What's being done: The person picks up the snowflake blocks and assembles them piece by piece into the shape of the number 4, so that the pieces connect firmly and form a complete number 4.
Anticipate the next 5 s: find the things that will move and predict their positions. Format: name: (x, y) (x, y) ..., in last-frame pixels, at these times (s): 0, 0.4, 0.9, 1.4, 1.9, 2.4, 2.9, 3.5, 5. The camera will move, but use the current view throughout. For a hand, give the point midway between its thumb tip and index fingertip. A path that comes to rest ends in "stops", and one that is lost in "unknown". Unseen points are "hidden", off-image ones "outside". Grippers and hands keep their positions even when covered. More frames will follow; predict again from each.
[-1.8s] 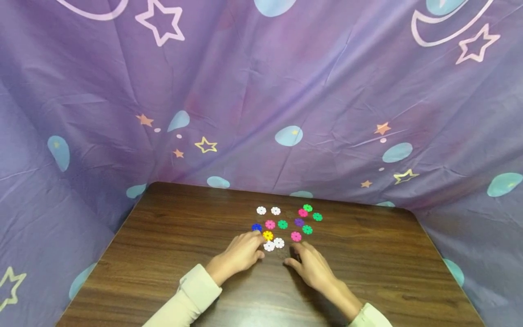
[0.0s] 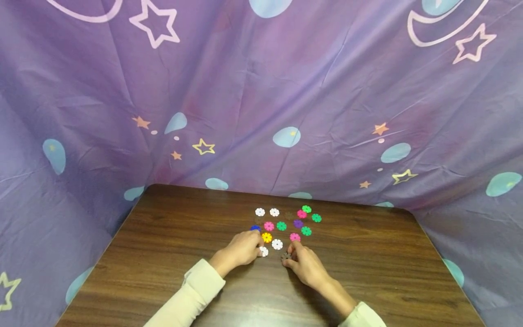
white snowflake block: (263, 252) (259, 251) (260, 239) (265, 235) (265, 231) (269, 233) (272, 237) stops
brown snowflake block: (285, 257) (288, 253) (290, 238) (293, 234) (291, 229) (289, 231) (285, 234) (283, 237) (279, 238)
left hand: (269, 250) (265, 250) (266, 239) (272, 235) (272, 232) (276, 233) (280, 238) stops
right hand: (292, 256) (294, 246) (296, 236) (298, 233) (300, 227) (298, 228) (293, 229) (292, 232) (286, 234)

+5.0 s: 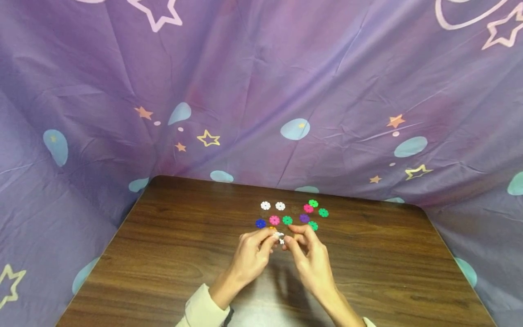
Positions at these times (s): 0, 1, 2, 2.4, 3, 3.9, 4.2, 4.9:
right hand: (292, 231) (305, 235) (309, 237) (308, 231) stops

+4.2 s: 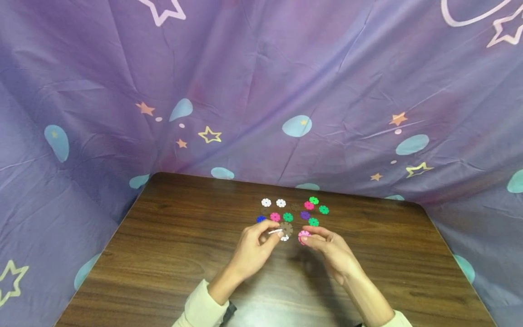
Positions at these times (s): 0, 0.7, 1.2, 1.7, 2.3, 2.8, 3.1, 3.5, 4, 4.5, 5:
white snowflake block: (275, 231) (273, 229) (274, 230) (276, 231) (277, 231) (277, 231) (275, 231) (272, 229) (272, 227) (271, 225) (260, 237)
pink snowflake block: (304, 237) (305, 232) (306, 229) (304, 228) (298, 228) (298, 230) (295, 230) (293, 228) (292, 227) (289, 224) (281, 228)
right hand: (309, 230) (309, 229) (309, 227) (309, 223) (304, 225) (304, 228) (301, 227) (298, 227) (299, 225) (295, 220) (293, 231)

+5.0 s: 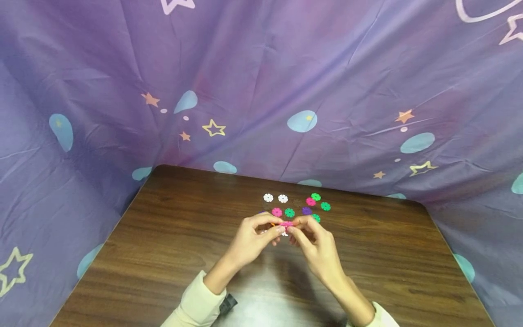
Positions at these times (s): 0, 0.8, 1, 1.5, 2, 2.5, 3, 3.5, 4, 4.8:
white snowflake block: (285, 232) (285, 232) (285, 232) (285, 232) (285, 232) (288, 235) (293, 239) (296, 231) (298, 225) (303, 221)
right hand: (296, 226) (316, 230) (316, 234) (309, 231) (294, 228) (295, 234) (303, 236) (304, 227) (306, 220) (313, 217)

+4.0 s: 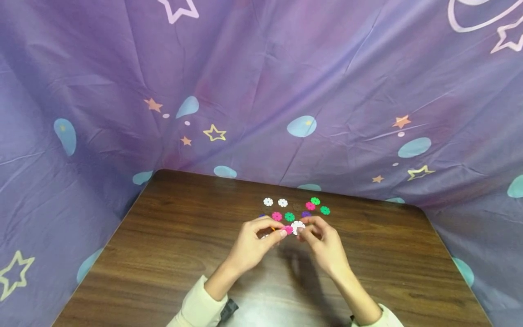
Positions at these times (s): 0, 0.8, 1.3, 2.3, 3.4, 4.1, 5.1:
pink snowflake block: (287, 231) (287, 229) (288, 230) (287, 229) (277, 226) stops
right hand: (306, 224) (312, 220) (313, 220) (306, 222) (303, 220) (314, 240) (306, 235)

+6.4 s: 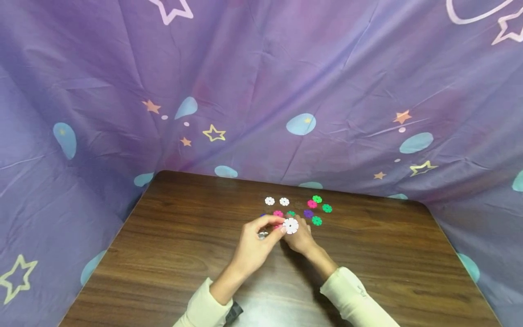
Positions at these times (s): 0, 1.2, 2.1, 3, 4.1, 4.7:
yellow snowflake block: hidden (286, 236) (300, 219) (311, 217) (301, 219) (297, 219)
right hand: (289, 223) (297, 226) (305, 216) (317, 212) (310, 217) (306, 217)

